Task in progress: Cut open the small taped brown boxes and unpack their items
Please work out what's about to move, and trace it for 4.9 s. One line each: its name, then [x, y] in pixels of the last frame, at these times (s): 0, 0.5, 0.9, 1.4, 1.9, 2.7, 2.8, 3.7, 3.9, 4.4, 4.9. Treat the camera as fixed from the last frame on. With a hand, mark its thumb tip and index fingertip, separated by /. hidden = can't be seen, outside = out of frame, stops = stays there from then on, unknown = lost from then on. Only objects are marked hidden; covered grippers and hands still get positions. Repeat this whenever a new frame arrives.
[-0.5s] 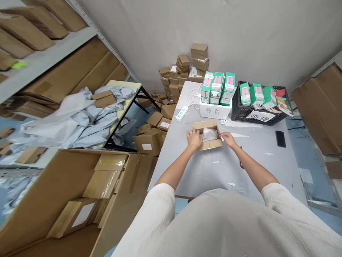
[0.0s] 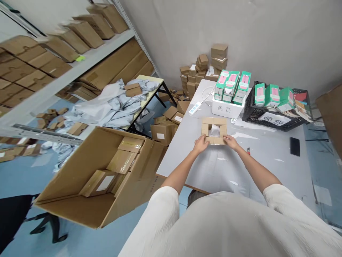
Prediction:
small opened brown box: [214, 132] [205, 133] [185, 129] [169, 129] [175, 133] stops
white foam wrapping sheet: [214, 131] [199, 132] [172, 128] hidden hidden hidden hidden hidden hidden hidden hidden
left hand: [208, 141]/[206, 134] [192, 140]/[192, 136] [168, 137]/[169, 132] [155, 134]/[155, 127] [157, 144]/[156, 138] [127, 181]/[126, 174] [120, 188]/[119, 180] [94, 208]/[93, 202] [100, 202]/[98, 198] [105, 193]/[102, 191] [100, 196]/[96, 194]
right hand: [223, 138]/[222, 137] [210, 141]/[208, 141] [184, 136]/[183, 136] [172, 133]/[174, 130] [175, 140]/[174, 138] [137, 167]/[137, 166] [130, 171]/[130, 171] [105, 183]/[106, 183] [107, 179]/[107, 180] [114, 177]/[110, 176] [111, 181]/[97, 178]

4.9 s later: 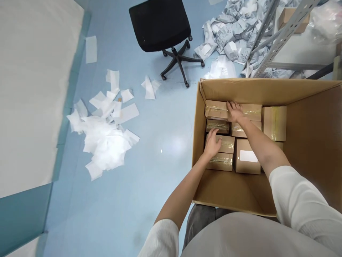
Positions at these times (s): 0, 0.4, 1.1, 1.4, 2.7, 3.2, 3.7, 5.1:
slim taped brown box with white label: [217, 110] [219, 116] [256, 143] [326, 203] outside outside stops
left hand: [218, 138]/[219, 129] [218, 136]/[217, 126] [235, 146]/[236, 128] [286, 187]/[297, 167] outside [286, 240]/[298, 228] [229, 176]/[235, 165] [215, 147]/[218, 138]
right hand: [224, 120]/[226, 102] [229, 128]/[228, 109] [261, 166]/[278, 139] [313, 228]/outside outside outside/[313, 250] [255, 197]/[259, 181] [222, 150]/[220, 139]

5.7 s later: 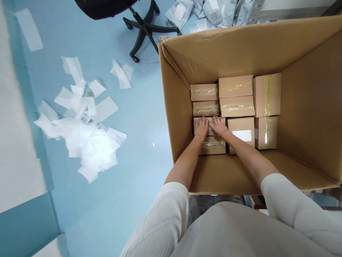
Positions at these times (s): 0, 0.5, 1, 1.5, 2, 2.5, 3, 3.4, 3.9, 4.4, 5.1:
taped brown box: [209, 126] [210, 130] [222, 126] [279, 151] outside [322, 255] [328, 250] [334, 256] [336, 246] [341, 239] [341, 239]
left hand: [207, 130]/[209, 119] [207, 137]/[209, 119] [215, 141]/[222, 114] [253, 160]/[296, 143] [326, 243]/outside [297, 246]/[337, 249] [310, 254]/[338, 238] outside/[340, 244] [308, 255]/[340, 237] outside outside
right hand: [214, 135]/[209, 122] [215, 139]/[210, 126] [230, 142]/[228, 122] [271, 172]/[289, 156] outside outside outside outside outside outside outside

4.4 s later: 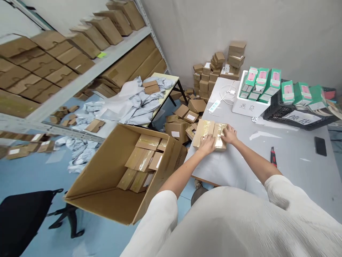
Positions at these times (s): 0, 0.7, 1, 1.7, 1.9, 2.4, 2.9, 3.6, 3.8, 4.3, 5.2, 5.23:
slim taped brown box with white label: [220, 136] [227, 140] [241, 147] [252, 152] [252, 153] [252, 149] [249, 152] [252, 146] [251, 148] [253, 148] [252, 155] [252, 155]
left hand: [214, 147]/[215, 139] [218, 148]/[223, 147] [228, 148]/[233, 148] [242, 151]/[239, 140] [242, 152]/[239, 139] [240, 150]/[238, 141] [240, 147]/[236, 139] [239, 143]/[238, 137] [239, 144]/[236, 140] [245, 143]/[239, 134] [242, 148]/[237, 141] [242, 148]/[238, 141]
right hand: [221, 137]/[222, 133] [235, 136]/[236, 131] [253, 146]/[254, 143] [264, 155]/[267, 147] [264, 156]/[264, 146] [265, 153]/[266, 152] [262, 152]/[262, 149] [265, 149]/[267, 144] [265, 150]/[265, 149] [266, 147]/[267, 142] [266, 150]/[265, 148] [266, 150]/[265, 148]

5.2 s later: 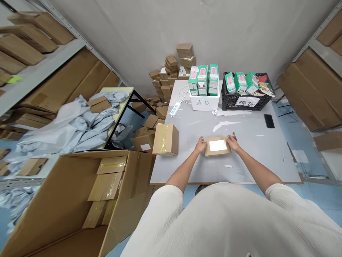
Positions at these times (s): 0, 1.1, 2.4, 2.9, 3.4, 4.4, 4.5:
slim taped brown box with white label: [217, 146] [219, 141] [216, 135] [218, 135] [210, 134] [212, 139] [214, 140]
left hand: [206, 142]/[203, 136] [212, 145]/[213, 141] [213, 139]/[213, 132] [217, 140]/[221, 136] [211, 136]/[213, 132] [202, 143]/[204, 138] [203, 145]/[205, 139]
right hand: [226, 138]/[227, 135] [230, 140]/[229, 139] [223, 134]/[222, 131] [228, 133]/[225, 130] [220, 132]/[219, 131] [223, 140]/[223, 138] [225, 141]/[224, 139]

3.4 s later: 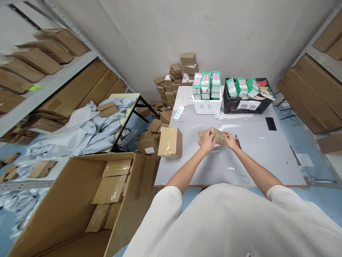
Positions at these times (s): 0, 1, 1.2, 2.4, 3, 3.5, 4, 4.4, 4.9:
slim taped brown box with white label: [213, 136] [215, 141] [217, 142] [216, 144] stops
red and black utility knife: [237, 142] [237, 142] [237, 142] [237, 143] [237, 136] [215, 140] [213, 140] stops
left hand: [214, 138]/[216, 134] [205, 146]/[207, 140] [206, 147]/[208, 141] [206, 148]/[205, 143] [208, 147]/[205, 141] [207, 145]/[205, 139] stops
right hand: [223, 134]/[222, 133] [226, 142]/[226, 140] [228, 143]/[227, 142] [234, 148]/[238, 143] [236, 135]/[235, 136] [217, 142]/[217, 142] [216, 141]/[216, 141] stops

